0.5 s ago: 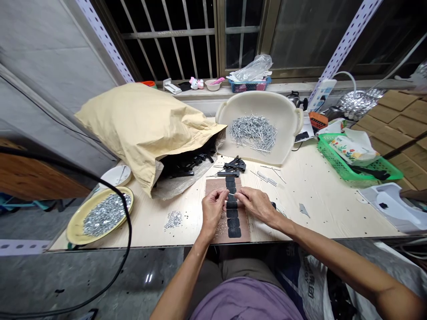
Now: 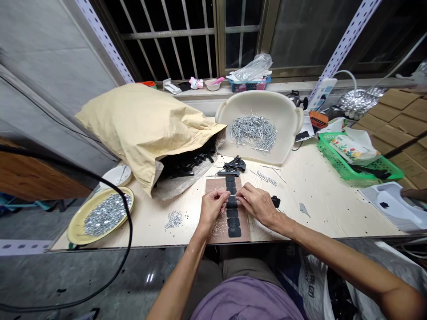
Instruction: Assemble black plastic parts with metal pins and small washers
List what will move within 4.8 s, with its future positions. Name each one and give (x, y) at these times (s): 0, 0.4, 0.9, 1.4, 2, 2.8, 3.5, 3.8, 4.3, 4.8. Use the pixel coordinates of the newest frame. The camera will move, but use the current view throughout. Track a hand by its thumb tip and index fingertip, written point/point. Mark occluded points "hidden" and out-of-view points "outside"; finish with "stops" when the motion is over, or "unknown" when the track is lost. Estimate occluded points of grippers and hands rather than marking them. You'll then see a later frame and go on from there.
black plastic part with metal pin: (263, 200) (259, 202) (260, 200) (261, 181) (257, 203) (257, 184) (256, 204) (291, 201) hidden hidden
right hand: (238, 197)/(239, 198) (236, 197)/(240, 205) (242, 198)/(239, 193) (245, 179)/(246, 181) (244, 196)/(241, 200) (242, 193)/(241, 196) (240, 202)/(240, 203) (271, 196)/(271, 197) (221, 175)/(222, 174) (220, 176)/(216, 173)

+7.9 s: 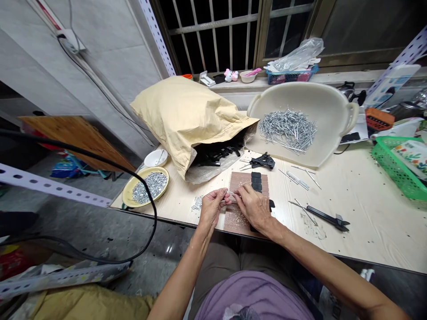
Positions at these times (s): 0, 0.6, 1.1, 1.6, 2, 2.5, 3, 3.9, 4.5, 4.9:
black plastic part with metal pin: (257, 200) (255, 202) (253, 202) (248, 201) (254, 201) (261, 202) (278, 192) (286, 204) (286, 199) (300, 206)
left hand: (226, 191)/(227, 191) (227, 191)/(227, 191) (227, 192)/(228, 192) (223, 187)/(223, 187) (228, 189)/(227, 188) (233, 188)/(235, 190) (235, 187)/(236, 184) (238, 190)/(238, 186) (261, 196)/(264, 191) (268, 197)/(269, 195)
right hand: (236, 195)/(238, 196) (235, 193)/(237, 197) (234, 193)/(237, 202) (234, 197)/(233, 188) (241, 193)/(238, 193) (245, 193)/(244, 194) (263, 186)/(262, 187) (272, 195)/(267, 196) (269, 195)/(270, 195) (280, 200)/(283, 202)

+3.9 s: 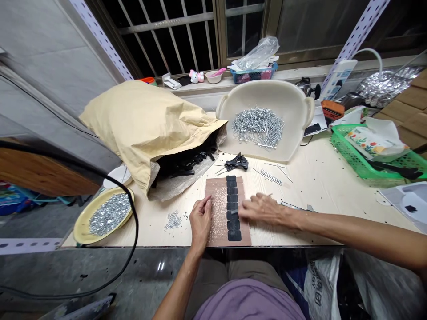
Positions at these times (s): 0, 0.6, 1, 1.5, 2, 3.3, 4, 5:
black plastic part with metal pin: (260, 207) (259, 202) (274, 206) (269, 198) (269, 201) (259, 191) (300, 211) hidden
left hand: (210, 202)/(211, 196) (234, 204)/(237, 198) (241, 203)/(244, 200) (219, 213)/(219, 198) (220, 218)/(217, 202) (218, 218)/(216, 203) (218, 218)/(217, 204) (183, 216)/(185, 216)
right hand: (246, 200)/(242, 202) (242, 201)/(244, 201) (253, 204)/(258, 204) (248, 198)/(255, 195) (257, 198)/(253, 199) (246, 188)/(244, 190) (274, 205)/(280, 206) (218, 185)/(216, 183)

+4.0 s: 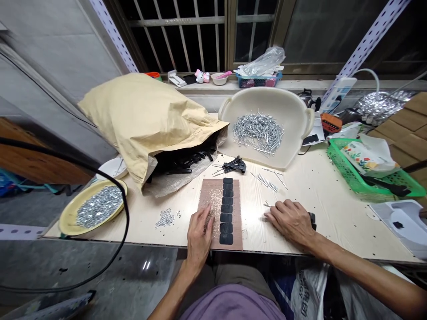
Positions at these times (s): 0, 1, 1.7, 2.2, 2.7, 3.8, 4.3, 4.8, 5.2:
black plastic part with metal pin: (294, 220) hidden (296, 238) stops
black plastic part with metal pin: hidden (232, 190) (220, 217) (224, 215) (229, 216) (233, 213) stops
left hand: (212, 220)/(212, 205) (176, 215)/(178, 216) (186, 207)/(188, 208) (190, 206)/(191, 208) (197, 210)/(198, 207) (205, 211)/(205, 211) (201, 207)/(198, 209) (202, 208)/(201, 207) (201, 207)/(201, 207)
right hand: (268, 211)/(274, 213) (215, 186)/(213, 185) (204, 215)/(193, 207) (207, 214)/(197, 208) (209, 213)/(207, 211) (212, 211)/(214, 214) (215, 210)/(214, 210) stops

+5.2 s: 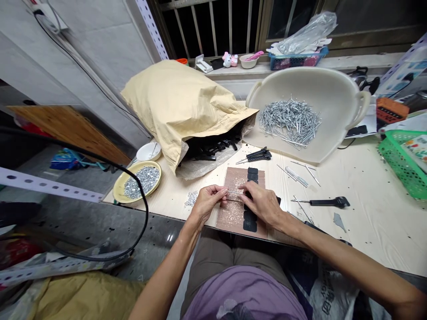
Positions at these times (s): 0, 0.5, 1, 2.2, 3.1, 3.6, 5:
black plastic part with metal pin: (262, 197) (264, 197) (285, 187) (305, 203) (296, 208) (294, 212) (282, 205)
left hand: (229, 191)/(228, 191) (229, 189)/(231, 191) (239, 189)/(241, 186) (263, 187)/(264, 189) (260, 188)/(259, 191) (259, 193)/(259, 190) (249, 188)/(248, 185)
right hand: (242, 194)/(240, 193) (244, 194)/(244, 196) (265, 181)/(264, 183) (290, 196)/(285, 192) (275, 199)/(271, 196) (272, 202)/(268, 200) (262, 197)/(258, 195)

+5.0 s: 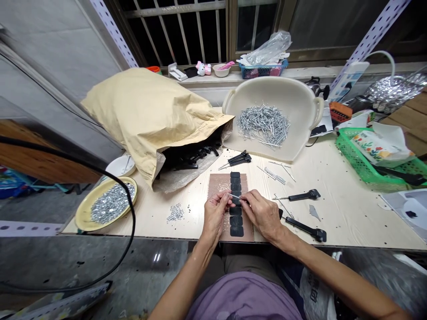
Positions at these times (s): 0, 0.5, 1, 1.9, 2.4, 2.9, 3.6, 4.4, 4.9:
black plastic part with metal pin: (264, 206) (263, 206) (262, 204) (256, 205) (251, 205) (244, 204) (246, 203) stops
left hand: (231, 194)/(231, 191) (228, 196)/(229, 194) (227, 195)/(227, 197) (225, 195)/(225, 196) (224, 196)/(225, 198) (222, 195)/(223, 196) (221, 194)/(222, 195) (214, 189)/(213, 192) (215, 188)/(216, 190)
right hand: (244, 201)/(242, 200) (241, 200)/(240, 201) (239, 200)/(240, 202) (234, 200)/(234, 201) (233, 200)/(233, 204) (226, 205)/(229, 198) (228, 200)/(230, 203) (229, 200)/(228, 198) (228, 194)/(228, 198)

